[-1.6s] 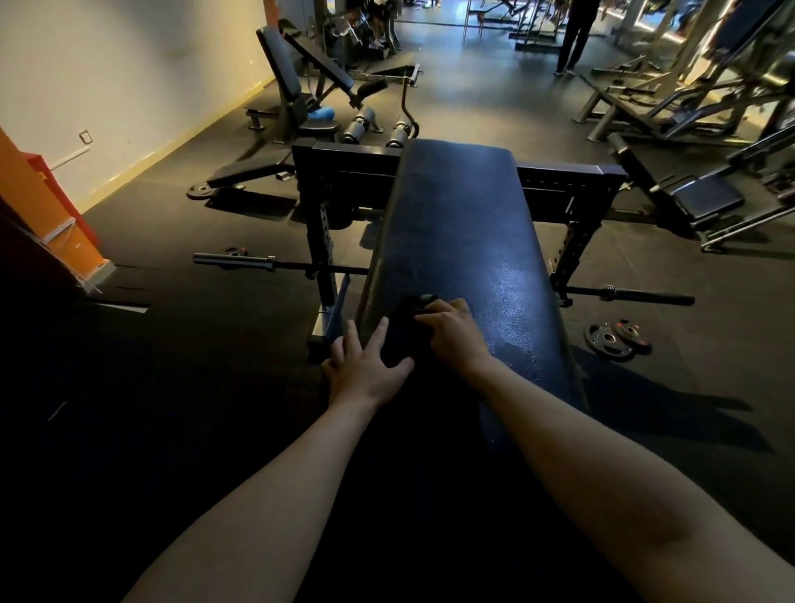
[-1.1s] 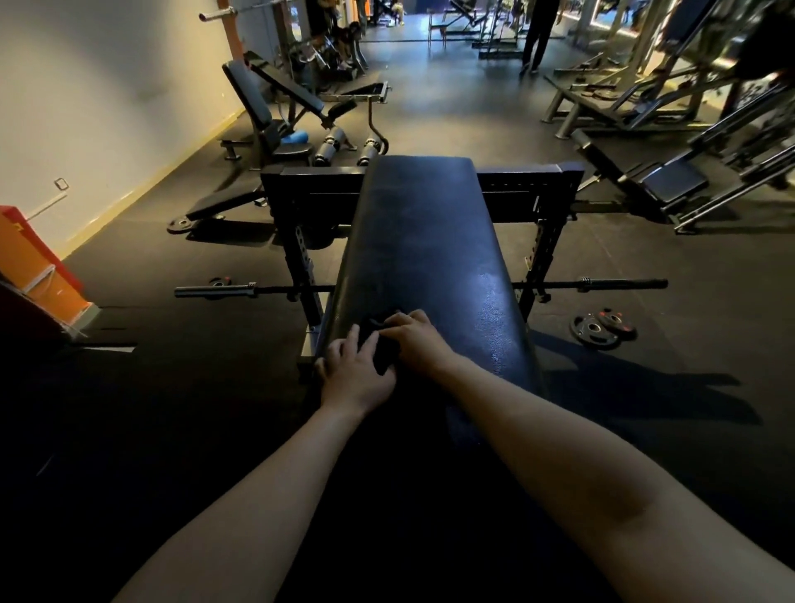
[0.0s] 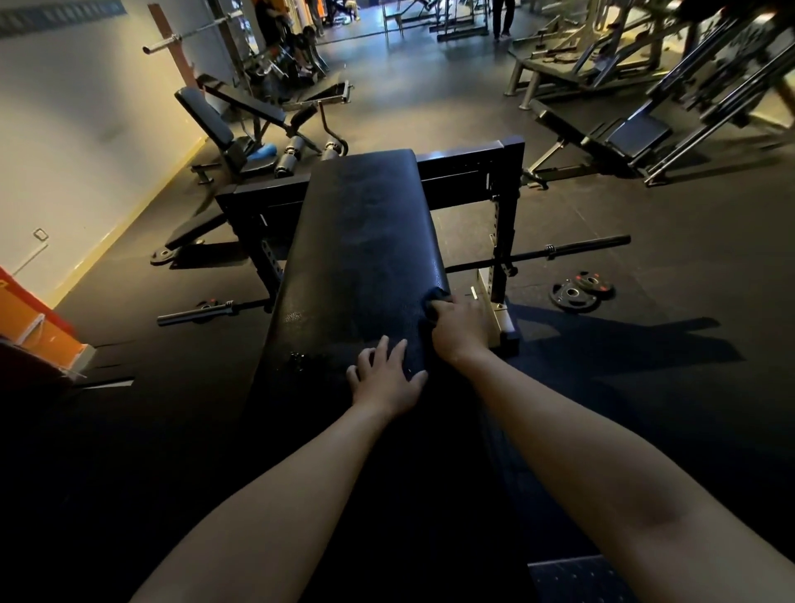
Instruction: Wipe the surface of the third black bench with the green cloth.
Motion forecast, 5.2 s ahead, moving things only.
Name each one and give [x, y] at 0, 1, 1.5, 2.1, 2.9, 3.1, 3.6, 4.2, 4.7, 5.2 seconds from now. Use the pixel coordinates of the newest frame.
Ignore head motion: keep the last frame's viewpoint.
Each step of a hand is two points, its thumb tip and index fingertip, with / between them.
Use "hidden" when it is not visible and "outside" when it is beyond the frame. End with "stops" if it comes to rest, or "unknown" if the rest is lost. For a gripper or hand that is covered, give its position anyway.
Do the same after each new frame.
green and black cloth: [436, 305] [425, 287] [457, 288] [457, 299] [427, 335] [393, 363] [375, 370] [473, 342] [474, 336] [421, 329]
left hand: [424, 370]/[403, 339] [458, 343]/[422, 313] [458, 341]/[422, 313] [457, 341]/[423, 313] [428, 356]/[407, 334] [386, 390]/[378, 372] [348, 366]/[364, 363] [447, 380]/[419, 353] [472, 385]/[436, 349] [428, 376]/[397, 342]
right hand: [441, 316]/[432, 303] [447, 297]/[430, 289] [457, 308]/[450, 286] [455, 313]/[449, 296] [434, 345]/[427, 327] [405, 371]/[389, 360] [391, 374]/[383, 360] [497, 343]/[486, 326] [464, 334]/[457, 350] [429, 333]/[412, 328]

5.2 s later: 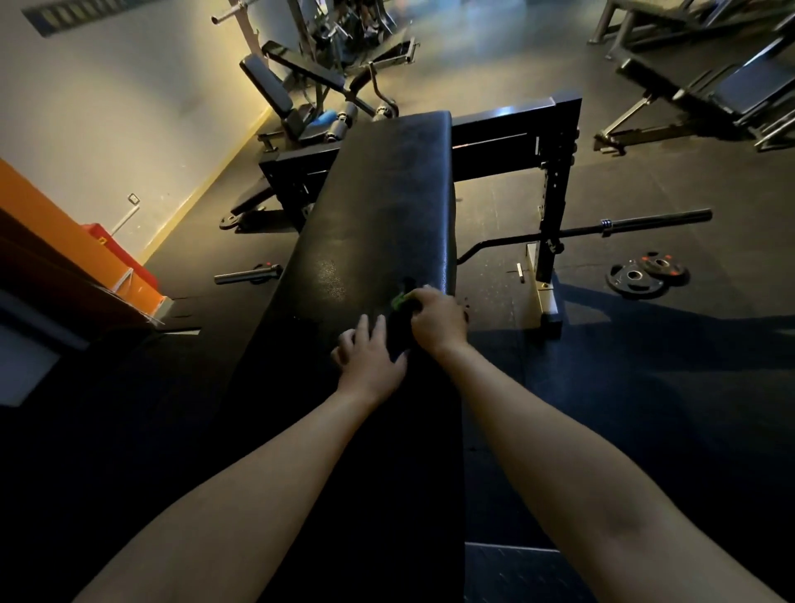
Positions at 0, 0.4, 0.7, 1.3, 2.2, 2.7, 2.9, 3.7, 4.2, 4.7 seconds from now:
green and black cloth: [405, 302] [403, 289] [409, 283] [444, 300] [286, 337] [262, 315] [296, 323] [312, 295] [272, 294] [307, 295]
left hand: [404, 350]/[380, 313] [407, 346]/[355, 316] [408, 347]/[354, 316] [409, 346]/[353, 315] [262, 356]/[277, 334] [266, 327]/[271, 319] [281, 329]/[297, 319] [308, 310]/[322, 295] [271, 306]/[283, 290] [297, 310]/[314, 290]
right hand: [412, 307]/[397, 301] [410, 298]/[402, 287] [416, 294]/[411, 284] [453, 310]/[446, 293] [309, 358]/[306, 345] [345, 332]/[348, 317] [343, 333]/[349, 323] [346, 335]/[352, 312] stops

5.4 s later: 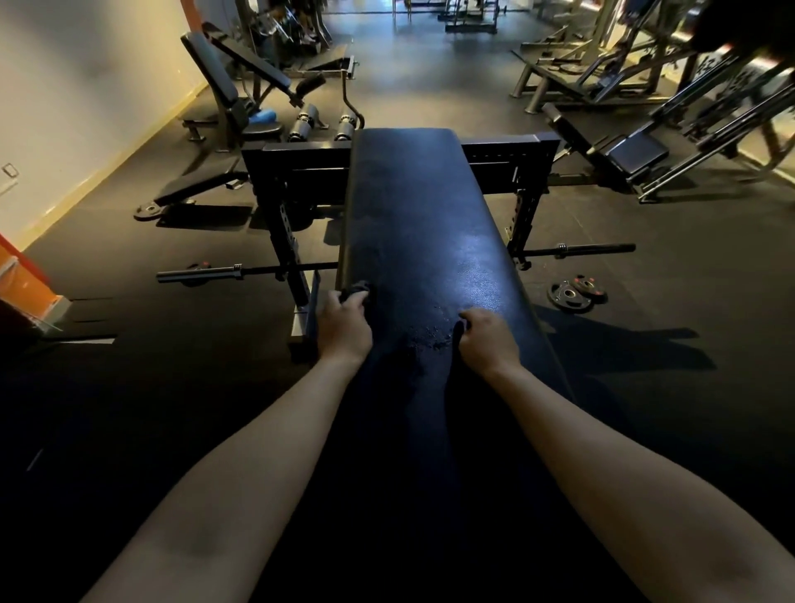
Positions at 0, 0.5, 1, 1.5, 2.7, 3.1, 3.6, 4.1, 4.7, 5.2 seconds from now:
green and black cloth: [355, 293] [483, 313] [476, 296] [435, 276] [581, 349] [521, 330] [561, 366] [562, 332] [564, 337] [564, 325]
left hand: [358, 302]/[362, 292] [480, 322]/[495, 310] [480, 313]/[490, 304] [439, 289]/[445, 275] [545, 397]/[522, 363] [548, 393]/[526, 356] [564, 386]/[535, 352] [574, 385]/[543, 349] [573, 379]/[542, 345] [569, 377]/[542, 345]
right hand: [469, 334]/[459, 326] [514, 337]/[503, 327] [503, 342]/[502, 318] [505, 340]/[501, 319] [576, 371]/[581, 331] [539, 324]/[521, 308] [574, 380]/[556, 364] [562, 344]/[549, 324] [561, 355]/[554, 329] [562, 334]/[550, 314]

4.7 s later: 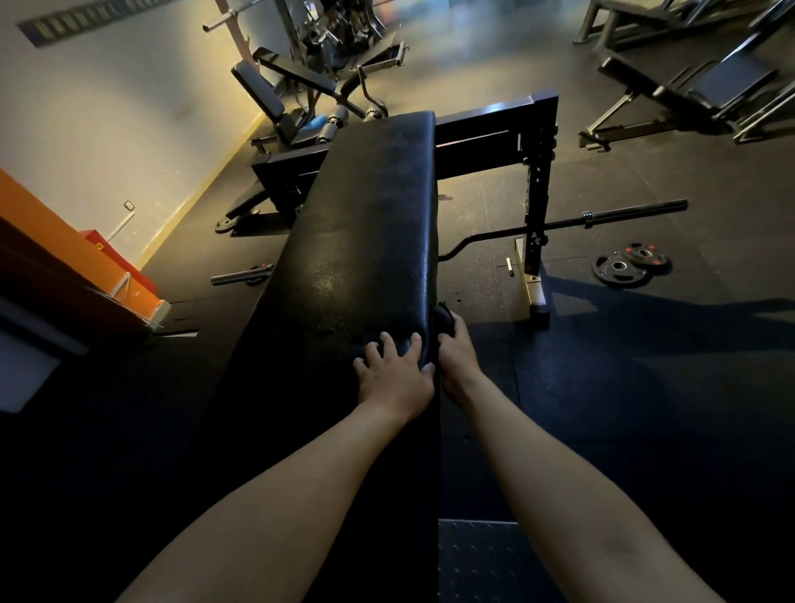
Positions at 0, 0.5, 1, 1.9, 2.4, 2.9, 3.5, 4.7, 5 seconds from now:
green and black cloth: [443, 320] [444, 308] [441, 346] [365, 336] [342, 327] [396, 332] [369, 327] [341, 313] [309, 316]
left hand: [428, 362]/[411, 329] [426, 360]/[413, 329] [427, 358]/[414, 329] [339, 372]/[326, 342] [330, 376]/[325, 341] [338, 374]/[327, 338] [286, 365]/[260, 333] stops
right hand: [439, 338]/[434, 313] [436, 317]/[435, 298] [443, 358]/[437, 338] [371, 359]/[356, 339] [339, 344]/[338, 328] [393, 352]/[395, 333] [367, 349]/[368, 327] [349, 330]/[342, 309] [315, 328]/[310, 311]

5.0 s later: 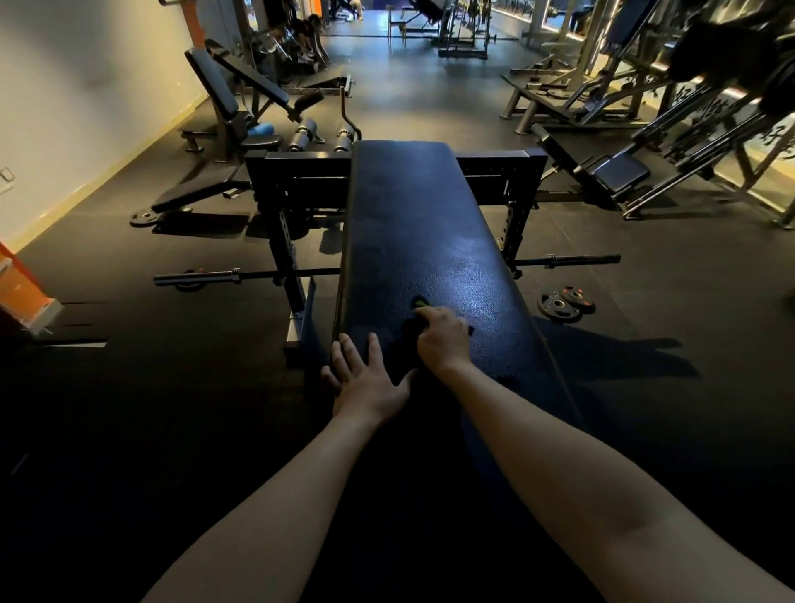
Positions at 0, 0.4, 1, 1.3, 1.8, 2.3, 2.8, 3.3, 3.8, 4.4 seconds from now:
green and black cloth: [419, 317] [406, 331] [378, 345] [388, 318] [332, 364] [337, 311] [330, 376] [334, 333] [431, 334] [341, 356]
left hand: [415, 367]/[370, 331] [412, 368]/[367, 331] [374, 376]/[323, 350] [376, 373]/[325, 354] [354, 383]/[336, 370] [370, 376]/[327, 370] [352, 391]/[319, 371] [364, 391]/[318, 364] [372, 388]/[327, 365] [364, 402]/[330, 359]
right hand: [431, 330]/[416, 313] [427, 343]/[405, 330] [394, 350]/[375, 336] [406, 323]/[386, 311] [341, 359]/[323, 359] [348, 307]/[333, 299] [350, 370]/[332, 376] [356, 338]/[333, 336] [449, 344]/[431, 330] [352, 370]/[334, 364]

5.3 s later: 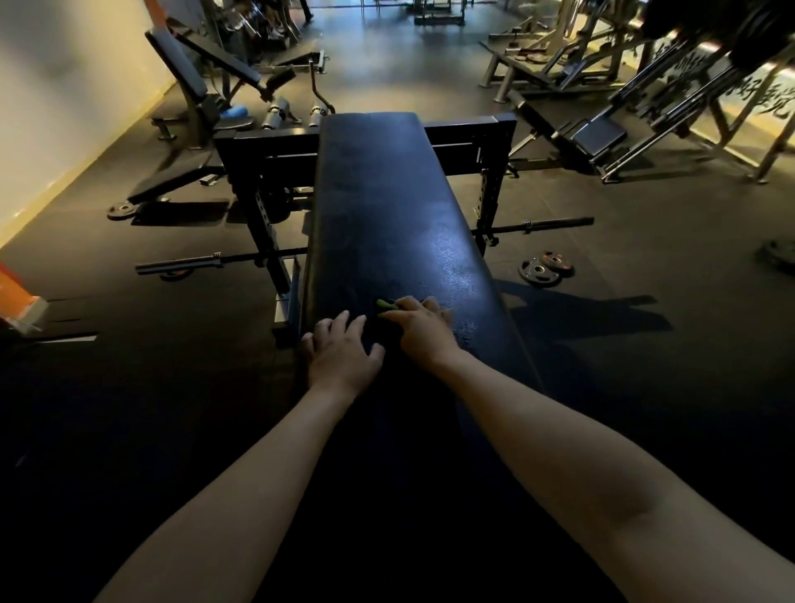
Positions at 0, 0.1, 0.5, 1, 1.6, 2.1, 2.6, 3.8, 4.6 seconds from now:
green and black cloth: [389, 313] [409, 315] [488, 304] [504, 316] [514, 309] [517, 303] [535, 318] [514, 344] [515, 330]
left hand: [378, 339]/[362, 310] [415, 342]/[399, 309] [438, 351]/[412, 321] [515, 344]/[485, 312] [524, 346]/[490, 312] [524, 345]/[491, 311] [527, 348]/[489, 316] [485, 393]/[432, 358] [486, 395]/[422, 358]
right hand: [397, 327]/[379, 314] [419, 326]/[401, 315] [499, 313]/[482, 300] [513, 321]/[500, 312] [518, 319]/[513, 301] [514, 310]/[508, 294] [538, 322]/[528, 311] [521, 352]/[512, 334] [528, 340]/[515, 324]

